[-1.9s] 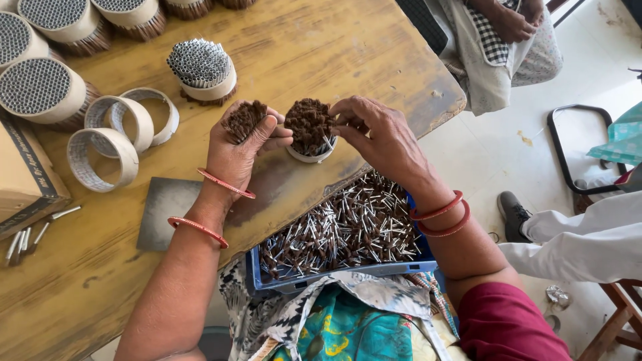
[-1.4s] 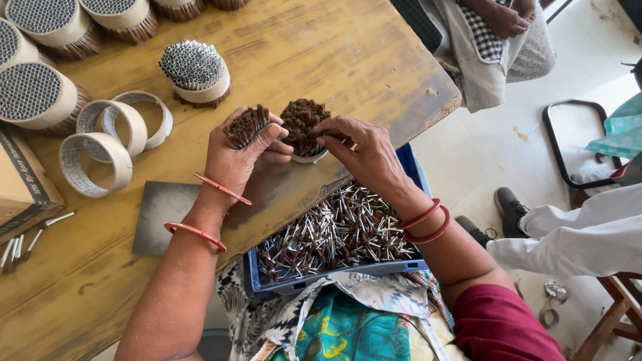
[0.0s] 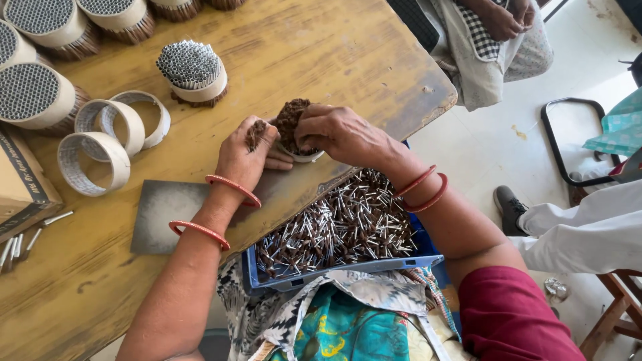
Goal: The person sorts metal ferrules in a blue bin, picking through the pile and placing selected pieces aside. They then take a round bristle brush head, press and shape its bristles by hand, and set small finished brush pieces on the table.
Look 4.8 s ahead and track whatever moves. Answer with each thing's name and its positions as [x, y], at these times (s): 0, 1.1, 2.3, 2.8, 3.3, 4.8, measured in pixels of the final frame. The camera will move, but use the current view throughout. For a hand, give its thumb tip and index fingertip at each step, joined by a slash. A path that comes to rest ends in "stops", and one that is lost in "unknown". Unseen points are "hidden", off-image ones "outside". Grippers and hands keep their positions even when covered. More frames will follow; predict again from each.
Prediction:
tape ring packed with brown bristles: [298, 130] [313, 116] [314, 126] [382, 117] stops
left hand: [275, 127]/[274, 133] [281, 137]/[265, 107] [327, 163]/[285, 87] [324, 162]/[281, 84] [330, 225]/[311, 172] [355, 206]/[360, 181]
right hand: [305, 145]/[298, 137] [271, 171]/[261, 158] [333, 143]/[320, 142] [357, 143]/[351, 83] [372, 244]/[386, 247] [364, 211]/[359, 200]

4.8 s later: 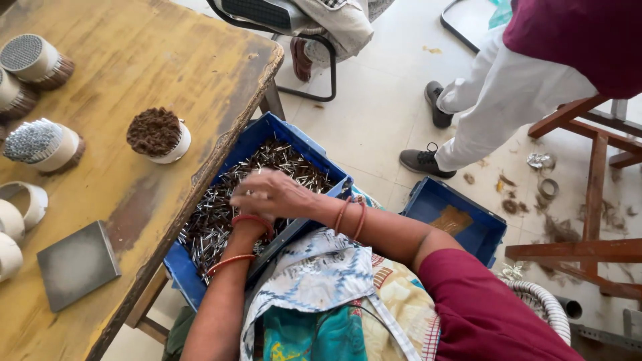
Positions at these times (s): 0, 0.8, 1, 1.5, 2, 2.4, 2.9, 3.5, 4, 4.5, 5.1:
handful of metal ferrules with bristles: [251, 197] [238, 184] [247, 191] [233, 186] [236, 205] [234, 203] [224, 198] [241, 201] [242, 191] [243, 195] [247, 190]
left hand: [280, 202]/[269, 180] [255, 193]/[234, 181] [267, 199]/[255, 183] [247, 183]/[247, 176] [229, 184]/[246, 186] [252, 210]/[232, 193] [233, 192]/[236, 190] [231, 182]/[250, 180] [260, 197]/[248, 190] [256, 193]/[257, 184] [257, 190]/[256, 184]
right hand: [239, 207]/[235, 201] [240, 197]/[232, 169] [248, 198]/[241, 193] [242, 194]/[239, 181] [244, 195]/[236, 189] [243, 213]/[225, 197] [241, 217]/[235, 209] [254, 189]/[243, 184] [260, 210]/[239, 204] [244, 218]/[226, 181] [259, 185]/[249, 177]

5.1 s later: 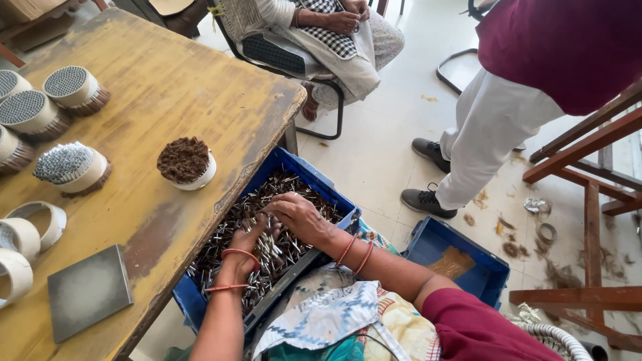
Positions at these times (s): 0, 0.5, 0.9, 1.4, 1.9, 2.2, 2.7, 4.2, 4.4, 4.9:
handful of metal ferrules with bristles: [261, 224] [258, 235] [253, 229] [253, 232] [252, 232] [248, 238] [251, 229] [256, 237] [258, 239] [256, 228]
left hand: [270, 223]/[270, 218] [277, 239]/[276, 225] [270, 233]/[263, 222] [272, 233]/[269, 217] [268, 232]/[269, 223] [255, 217]/[259, 214] [267, 226]/[266, 220] [282, 236]/[285, 231] [272, 228]/[274, 221] [266, 226]/[267, 221]
right hand: [274, 217]/[266, 209] [262, 263]/[245, 222] [271, 237]/[261, 230] [260, 256]/[238, 218] [266, 237]/[252, 234] [259, 240]/[250, 230] [272, 242]/[255, 235] [256, 265]/[231, 228] [254, 254]/[241, 238] [257, 226]/[250, 218]

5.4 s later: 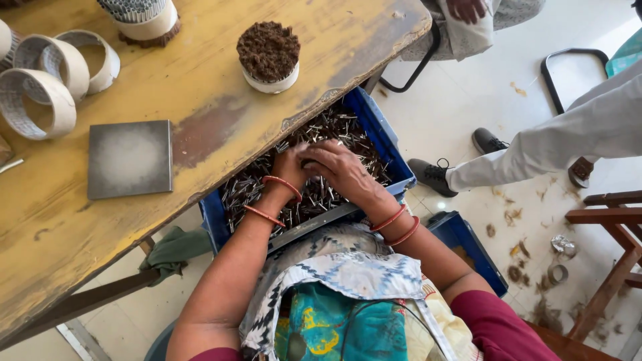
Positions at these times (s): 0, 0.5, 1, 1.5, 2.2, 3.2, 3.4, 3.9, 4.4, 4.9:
handful of metal ferrules with bristles: [304, 160] [292, 150] [291, 152] [292, 150] [298, 156] [295, 150] [302, 145] [300, 150] stops
left hand: [314, 163]/[313, 144] [299, 143]/[303, 141] [287, 134]/[294, 138] [298, 133]/[306, 136] [298, 131]/[307, 134] [301, 134]/[295, 122] [320, 153]/[320, 140] [309, 141]/[307, 130] [316, 159]/[317, 145] [311, 163]/[312, 141]
right hand: [308, 168]/[301, 149] [304, 174]/[298, 154] [303, 194]/[286, 170] [303, 174]/[298, 159] [315, 148]/[310, 139] [300, 167]/[295, 148] [300, 171]/[300, 116] [319, 140]/[312, 129] [302, 186]/[293, 143] [312, 163]/[304, 147]

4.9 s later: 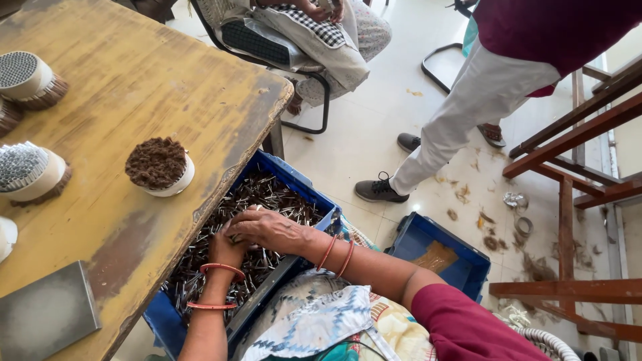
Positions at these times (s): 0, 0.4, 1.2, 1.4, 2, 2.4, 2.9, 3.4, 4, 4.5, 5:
left hand: [252, 238]/[245, 218] [233, 222]/[234, 215] [254, 227]/[254, 224] [255, 229]/[252, 212] [254, 237]/[242, 221] [252, 229]/[230, 201] [257, 233]/[248, 224] [240, 227]/[241, 220] [233, 226]/[239, 221] [242, 235]/[241, 222] [230, 227]/[233, 219]
right hand: [241, 242]/[226, 232] [252, 222]/[240, 215] [228, 250]/[228, 185] [238, 272]/[216, 223] [230, 226]/[216, 208] [237, 211]/[234, 207] [234, 218]/[231, 210] [240, 203]/[241, 200] [241, 210]/[238, 204] [239, 251]/[216, 221] [233, 226]/[229, 221]

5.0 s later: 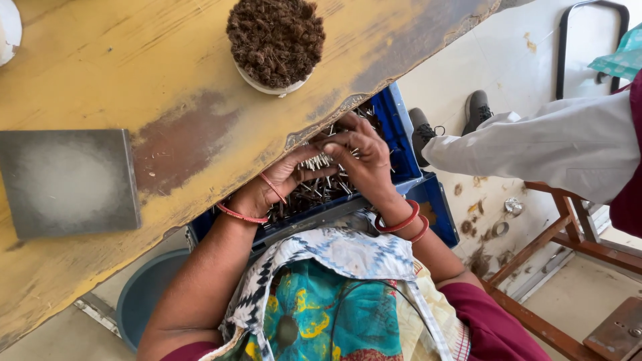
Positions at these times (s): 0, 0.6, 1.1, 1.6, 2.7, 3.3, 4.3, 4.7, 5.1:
handful of metal ferrules with bristles: [316, 160] [309, 151] [319, 158] [317, 155] [295, 153] [300, 150] [288, 151] [300, 163] [306, 160]
left hand: [319, 144]/[321, 130] [291, 132]/[304, 126] [329, 156]/[335, 138] [327, 159]/[330, 134] [303, 147]/[303, 126] [300, 134]/[300, 120] [312, 163]/[317, 143] [316, 166]/[318, 141] [314, 159]/[310, 137]
right hand: [327, 150]/[326, 141] [311, 172]/[298, 163] [334, 145]/[335, 137] [325, 162]/[330, 125] [328, 155]/[330, 128] [328, 161]/[326, 145] [307, 187]/[296, 141] [305, 191]/[297, 140] [307, 192]/[302, 163]

